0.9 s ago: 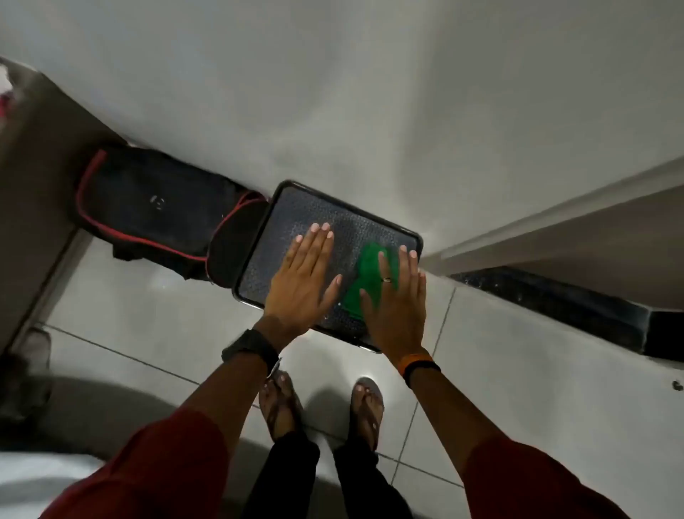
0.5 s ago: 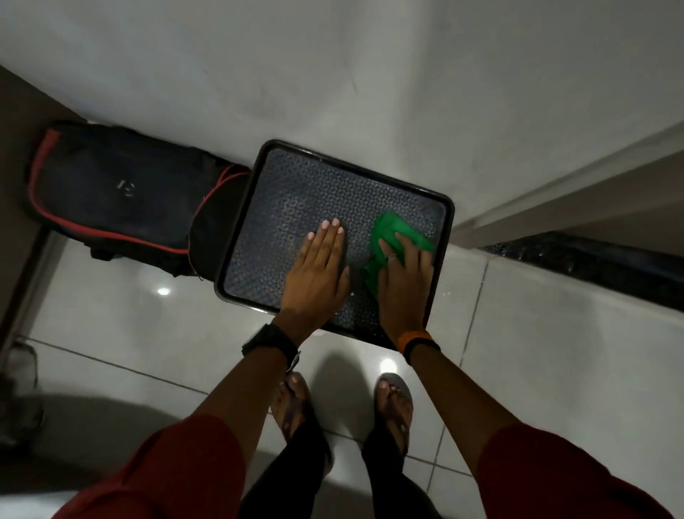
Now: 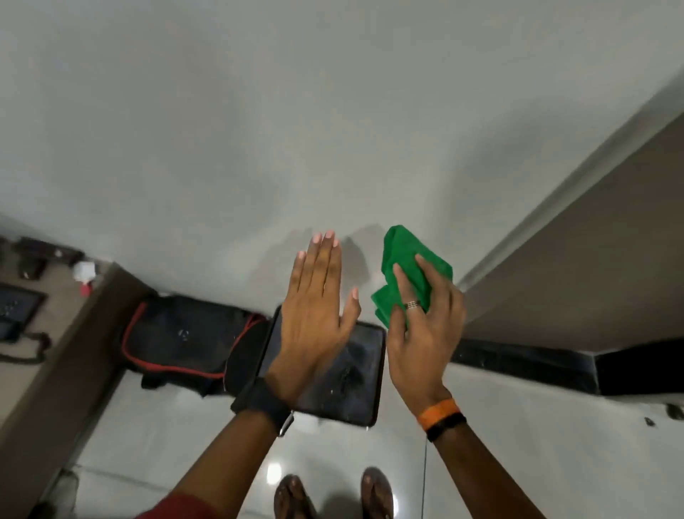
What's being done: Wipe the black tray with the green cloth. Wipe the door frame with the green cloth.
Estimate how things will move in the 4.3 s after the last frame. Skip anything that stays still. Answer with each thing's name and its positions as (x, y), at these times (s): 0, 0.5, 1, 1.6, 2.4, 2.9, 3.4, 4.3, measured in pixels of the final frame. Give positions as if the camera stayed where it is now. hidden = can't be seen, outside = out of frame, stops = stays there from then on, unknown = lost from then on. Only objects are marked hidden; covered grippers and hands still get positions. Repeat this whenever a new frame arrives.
green cloth: (411, 274) hidden hidden hidden hidden hidden hidden (599, 207)

